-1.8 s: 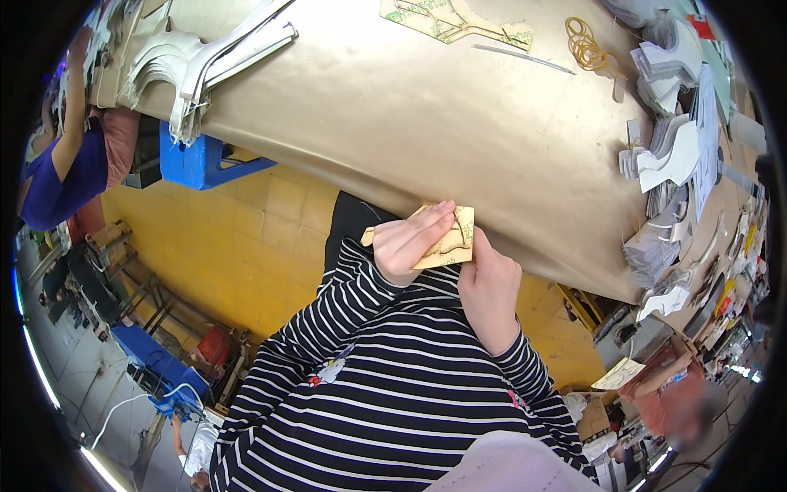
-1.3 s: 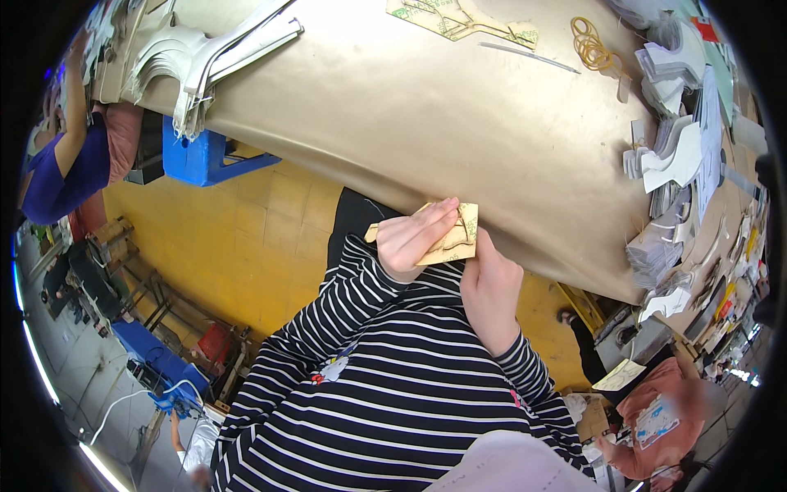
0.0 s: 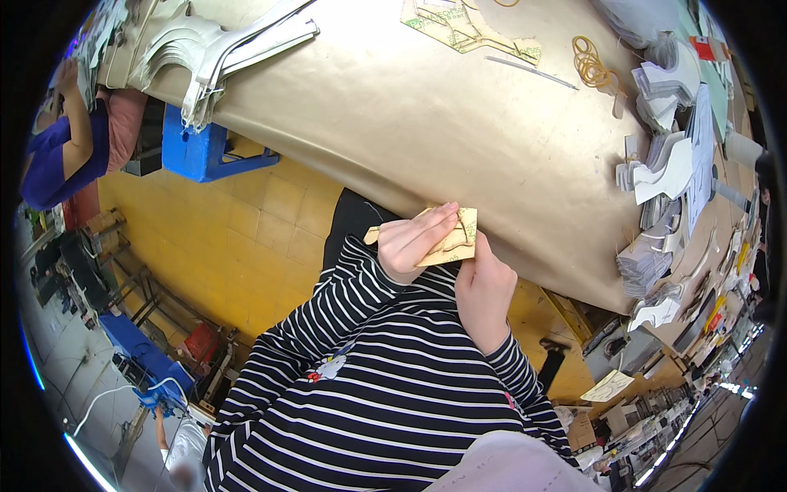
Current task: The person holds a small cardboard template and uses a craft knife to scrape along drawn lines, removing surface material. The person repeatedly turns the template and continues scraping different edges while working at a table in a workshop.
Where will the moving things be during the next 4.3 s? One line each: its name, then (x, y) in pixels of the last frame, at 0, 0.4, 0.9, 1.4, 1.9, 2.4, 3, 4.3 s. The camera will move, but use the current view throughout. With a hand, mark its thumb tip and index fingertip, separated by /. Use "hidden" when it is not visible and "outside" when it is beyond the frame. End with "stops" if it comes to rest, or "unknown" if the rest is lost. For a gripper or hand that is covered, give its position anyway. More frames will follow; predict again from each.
yellow slotted cardboard template: (445, 241) (445, 241) (437, 211) (462, 226) (466, 238) (464, 237) (464, 238) (453, 222)
purple craft knife: hidden hidden (543, 248) (520, 243) (540, 248) (528, 244) (519, 239) (515, 221)
left hand: (448, 231)/(452, 213) (449, 233)/(452, 213) (457, 210)/(458, 193) (480, 239)/(480, 216) (476, 241)/(480, 222) (472, 241)/(479, 221) (480, 243)/(484, 224) (466, 235)/(467, 218)
right hand: (471, 256)/(466, 226) (470, 250)/(465, 224) (522, 233)/(526, 214) (496, 226)/(505, 217) (524, 230)/(526, 225) (497, 237)/(510, 219) (493, 239)/(492, 227) (500, 216)/(491, 210)

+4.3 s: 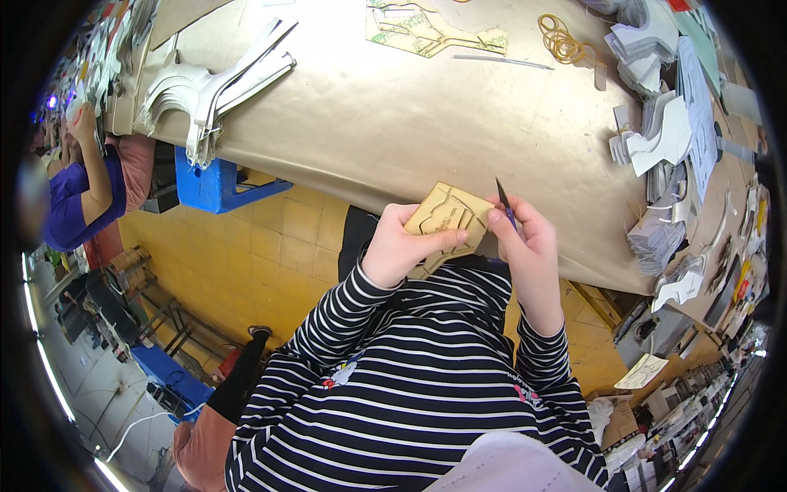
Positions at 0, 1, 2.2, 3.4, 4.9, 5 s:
yellow slotted cardboard template: (448, 223) (421, 212) (467, 207) (450, 228) (461, 255) (463, 251)
purple craft knife: (509, 213) (466, 220) hidden (502, 223) hidden hidden
left hand: (462, 234)/(462, 217) (437, 217)/(436, 200) (453, 243)/(447, 197) (442, 247)/(410, 173) (452, 250)/(456, 228) (452, 248)/(458, 223)
right hand: (492, 210)/(484, 206) (478, 230)/(471, 225) (483, 254)/(478, 229) (482, 222)/(471, 213) (479, 266)/(480, 255) (484, 266)/(485, 256)

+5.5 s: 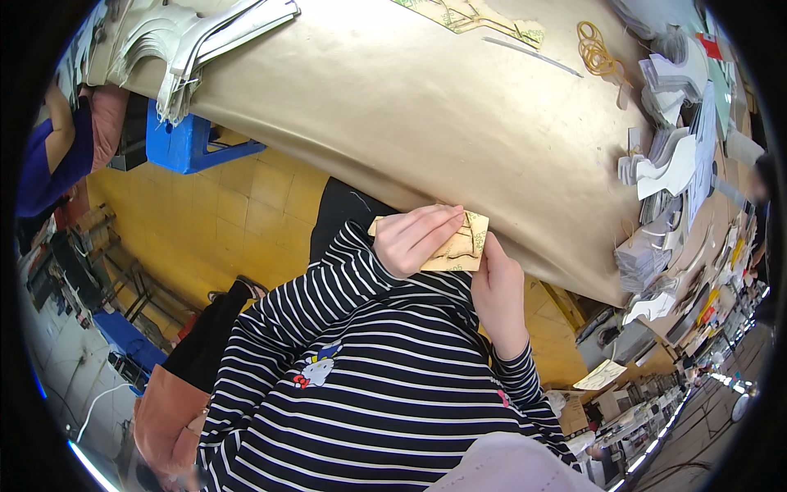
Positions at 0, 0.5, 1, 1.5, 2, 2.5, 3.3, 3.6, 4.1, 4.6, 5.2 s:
right hand: (475, 248)/(474, 241) (468, 256)/(474, 232) (468, 262)/(475, 230) (460, 256)/(470, 234) (457, 247)/(465, 228) (474, 257)/(478, 247) (464, 257)/(473, 233) (457, 247)/(467, 224) (450, 242)/(462, 226) (451, 239)/(461, 223) (434, 252)/(442, 248)

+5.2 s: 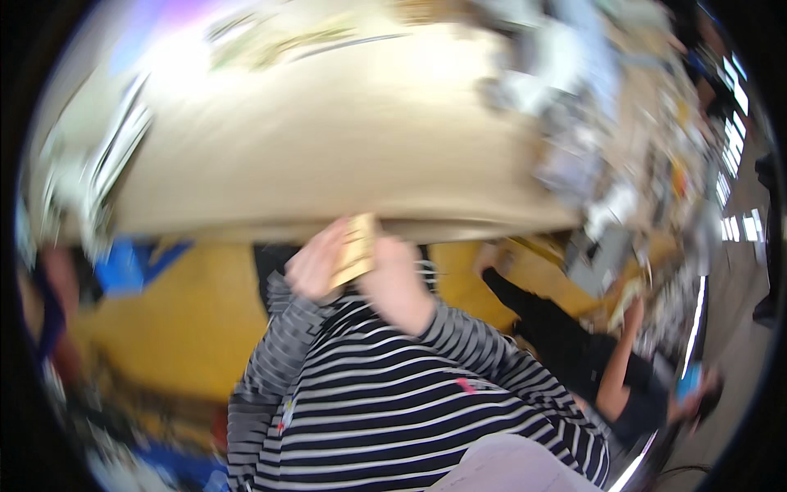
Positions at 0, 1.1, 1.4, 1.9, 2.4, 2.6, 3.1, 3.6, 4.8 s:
yellow slotted cardboard template: (354, 250) (307, 228) (313, 232) (328, 243) (359, 242) (360, 242) (363, 243) (358, 239) (339, 253)
left hand: (343, 243)/(340, 225) (320, 218)/(316, 207) (328, 222)/(322, 209) (336, 229)/(331, 217) (351, 238)/(348, 216) (349, 240)/(347, 216) (354, 238)/(349, 215) (354, 230)/(346, 210) (364, 261)/(364, 228)
right hand: (355, 259)/(360, 251) (334, 240)/(344, 236) (330, 231)/(339, 227) (347, 240)/(353, 227) (380, 243)/(375, 226) (380, 240)/(372, 222) (364, 238)/(367, 228) (377, 237)/(372, 223) (383, 260)/(377, 239)

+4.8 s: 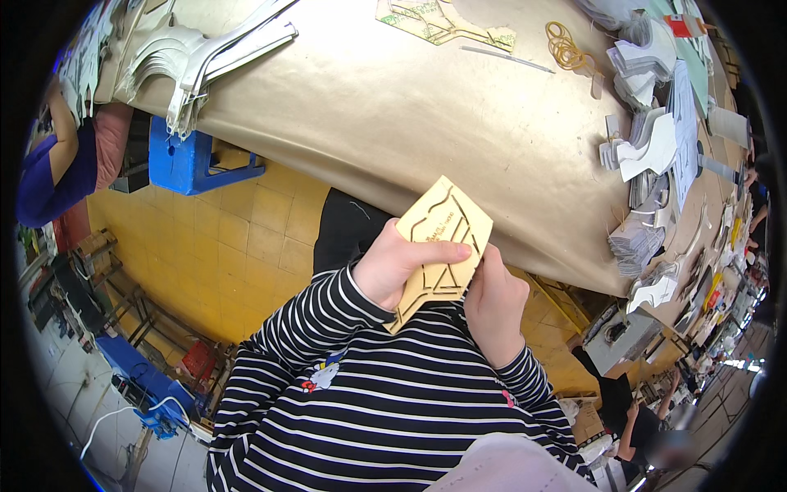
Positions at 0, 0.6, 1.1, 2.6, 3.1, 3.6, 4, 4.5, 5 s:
yellow slotted cardboard template: (440, 240) (450, 265) (445, 267) (421, 234) (419, 212) (418, 138) (417, 140) stops
purple craft knife: hidden hidden hidden (477, 257) (530, 223) (558, 94) stops
thin silver pen refill: (508, 58) (508, 58) (508, 58) (508, 58) (508, 58) (508, 58) (530, 81) (493, 148) (503, 163)
left hand: (463, 255)/(469, 227) (476, 279)/(481, 253) (475, 281)/(476, 256) (451, 240)/(451, 217) (447, 222)/(441, 203) (437, 198)/(432, 139) (427, 174)/(435, 136) (424, 166)/(424, 152) (426, 177)/(436, 160)
right hand: (469, 263)/(473, 242) (471, 291)/(477, 263) (453, 284)/(468, 254) (465, 264)/(465, 245) (520, 228)/(514, 209) (547, 77)/(550, 58) (538, 98)/(541, 93) (467, 141)/(469, 135) (476, 156)/(484, 151)

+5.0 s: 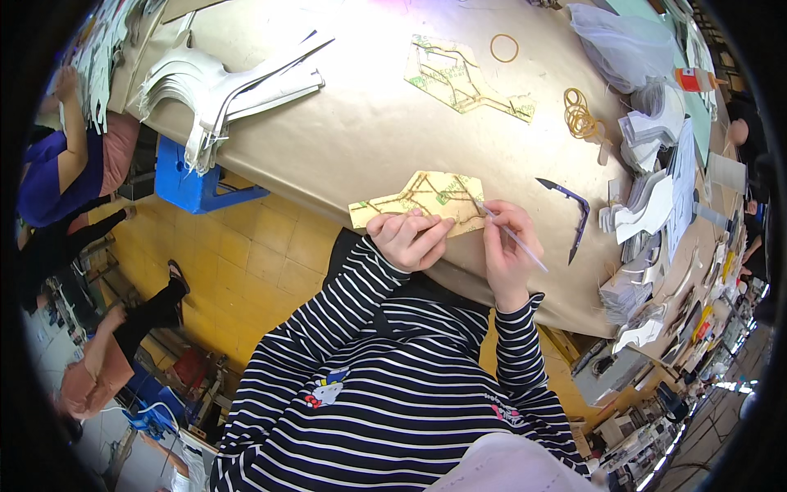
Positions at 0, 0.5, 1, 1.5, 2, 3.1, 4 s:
yellow slotted cardboard template: (430, 202) (431, 202) (434, 205) (440, 206) (432, 196) (434, 227) (403, 231)
purple craft knife: (582, 204) (582, 204) (582, 204) (581, 220) (518, 243) (481, 251) (459, 268)
thin silver pen refill: (512, 235) (511, 252) (516, 228) (516, 228) (516, 228) hidden hidden
left hand: (437, 233)/(448, 218) (436, 231)/(446, 216) (427, 229)/(429, 206) (400, 225)/(388, 209) (393, 216)/(385, 198) (419, 255)/(418, 246) (399, 244)/(390, 210)
right hand: (486, 219)/(494, 217) (492, 236)/(496, 233) (550, 208)/(553, 181) (574, 215)/(579, 208) (518, 240)/(513, 227) (472, 247)/(481, 232) (450, 256)/(446, 234)

